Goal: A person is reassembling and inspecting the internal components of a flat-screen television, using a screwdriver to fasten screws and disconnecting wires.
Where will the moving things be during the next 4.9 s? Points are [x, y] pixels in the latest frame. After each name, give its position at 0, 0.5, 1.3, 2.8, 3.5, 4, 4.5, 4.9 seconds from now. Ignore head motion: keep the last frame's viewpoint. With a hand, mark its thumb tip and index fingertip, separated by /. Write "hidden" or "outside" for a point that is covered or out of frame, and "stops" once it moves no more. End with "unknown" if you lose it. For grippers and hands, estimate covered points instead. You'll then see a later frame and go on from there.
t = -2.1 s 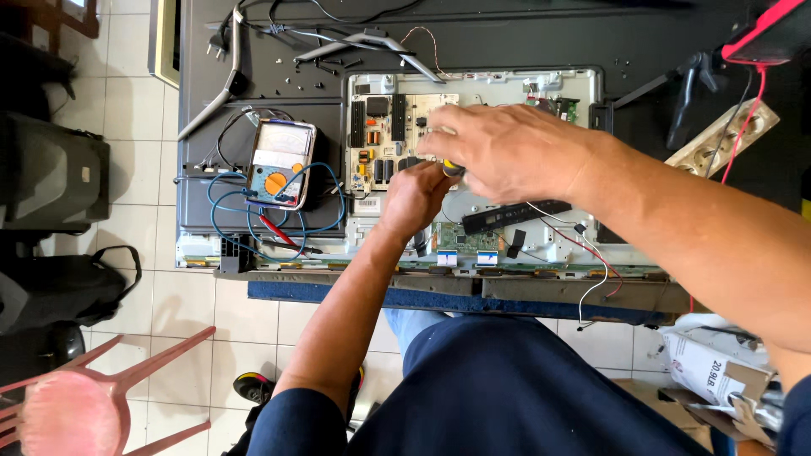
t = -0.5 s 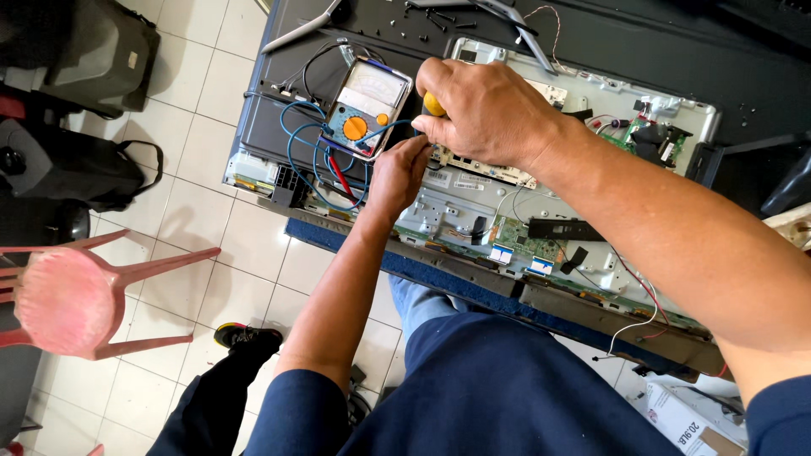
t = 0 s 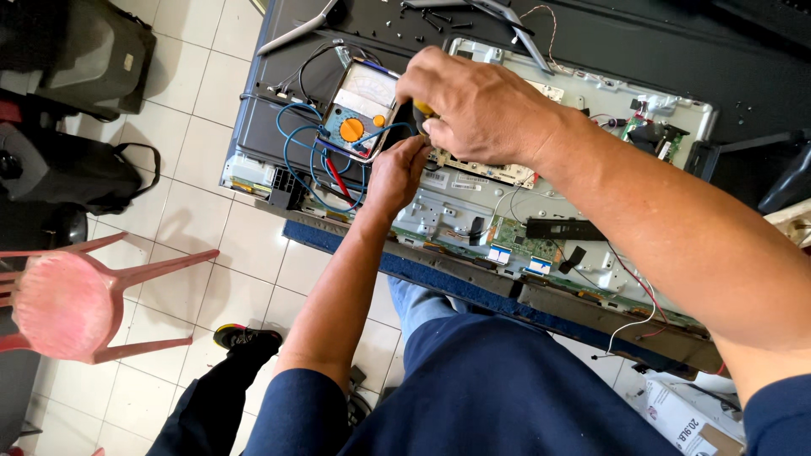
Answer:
yellow and black screwdriver: [424, 111] [424, 113] [513, 63] [624, 38] stops
analog multimeter with blue leads: [360, 111] [360, 111] [360, 111] [360, 111] [360, 111] [360, 111] [360, 111] [378, 120]
left hand: [429, 150]/[429, 148] [434, 148]/[417, 160] [428, 194]/[419, 166] [410, 283]/[410, 289] [400, 226]/[402, 230] [382, 203]/[388, 204] [346, 93]/[339, 65] [405, 128]/[376, 55]
right hand: [422, 132]/[414, 97] [410, 132]/[416, 96] [507, 85]/[507, 69] [451, 354]/[446, 340] [460, 246]/[458, 245] [444, 165]/[445, 173] [432, 178]/[434, 181] [389, 199]/[393, 192]

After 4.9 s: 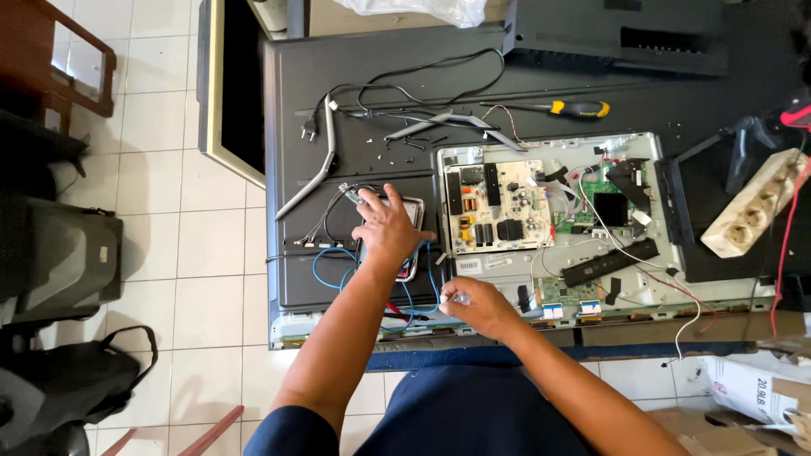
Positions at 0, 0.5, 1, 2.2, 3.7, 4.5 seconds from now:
analog multimeter with blue leads: [408, 241] [421, 203] [554, 294] [499, 290] [381, 297] [381, 297]
black button strip with wire harness: [314, 243] [314, 243] [314, 243] [329, 240] [194, 347] [329, 224]
left hand: [435, 239]/[388, 190] [459, 213]/[391, 157] [455, 302]/[453, 300] [331, 217]/[316, 214] [115, 335]/[132, 336] [282, 179]/[292, 186]
right hand: [448, 306]/[446, 297] [464, 241]/[464, 211] [558, 310]/[561, 283] [506, 304]/[509, 280] [370, 238]/[359, 238] [351, 215]/[337, 182]

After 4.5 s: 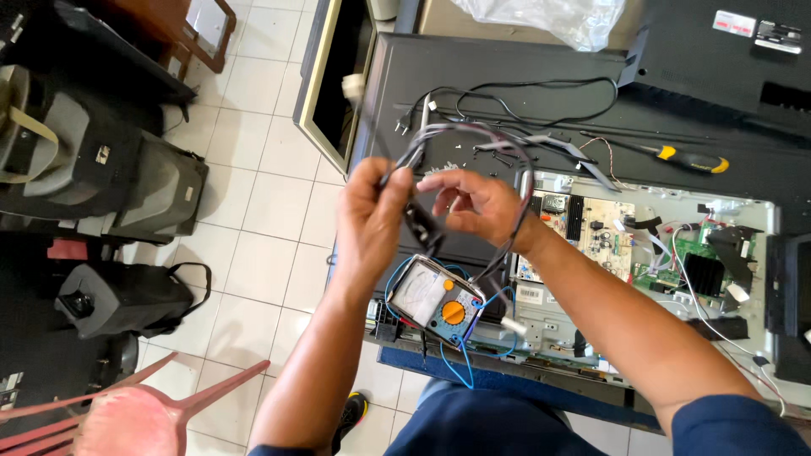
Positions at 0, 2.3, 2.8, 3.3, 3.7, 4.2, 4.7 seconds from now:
black button strip with wire harness: [418, 222] [442, 230] stops

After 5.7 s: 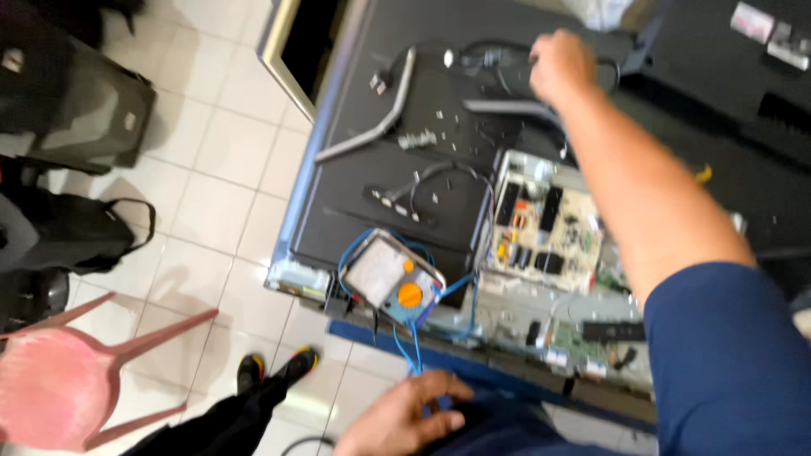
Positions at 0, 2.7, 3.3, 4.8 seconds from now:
black power cord: [513, 61] hidden [585, 155] [598, 195]
green main circuit board: [673, 284] [673, 284] [673, 284] [695, 276]
red, black and white wire harness: [653, 344] [653, 344] [653, 344] [583, 268]
right hand: [545, 67]/[533, 63] outside [717, 324]/[722, 315] [724, 315]/[740, 311]

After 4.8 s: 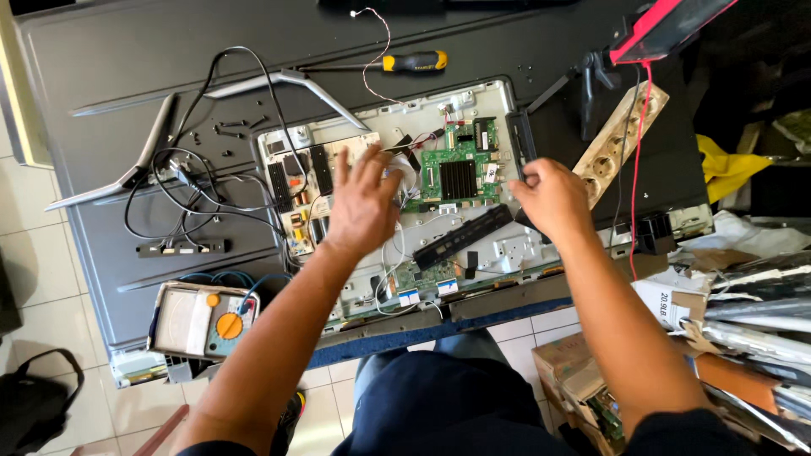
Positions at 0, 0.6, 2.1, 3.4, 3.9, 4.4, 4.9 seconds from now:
green main circuit board: [456, 171] [455, 171] [487, 151] [480, 170] [470, 181] stops
long black speaker module: [463, 237] [463, 237] [463, 237] [480, 239] [466, 270] stops
red, black and white wire harness: [395, 209] [351, 179] stops
left hand: [375, 198]/[393, 180] [404, 195]/[414, 178] [337, 246]/[365, 226] [462, 260]/[455, 251] [429, 249]/[421, 253] [422, 233]/[413, 234] [426, 231]/[412, 231]
right hand: [512, 189]/[528, 174] [480, 164]/[500, 150] [515, 127]/[524, 115] [509, 150]/[514, 137] [495, 156]/[504, 146] [491, 152]/[503, 143] [492, 165]/[506, 147]

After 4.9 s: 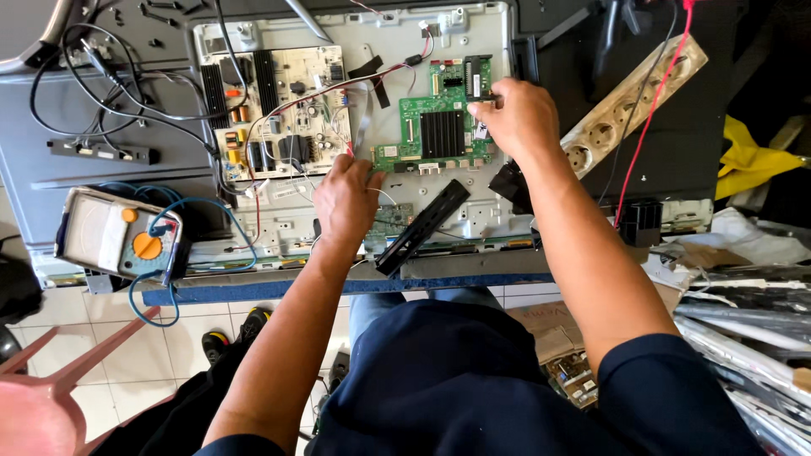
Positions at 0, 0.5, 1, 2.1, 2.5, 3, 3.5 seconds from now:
left hand: [385, 175]/[370, 173] [383, 175]/[372, 170] [385, 174]/[373, 170] [386, 174]/[374, 170] [385, 173]/[375, 169] [385, 169]/[376, 168] [378, 203]/[373, 174]
right hand: [473, 109]/[495, 89] [506, 155]/[497, 144] [498, 145]/[493, 141] [497, 152]/[492, 149] [496, 131]/[497, 125] [479, 111]/[500, 87] [524, 107]/[533, 92]

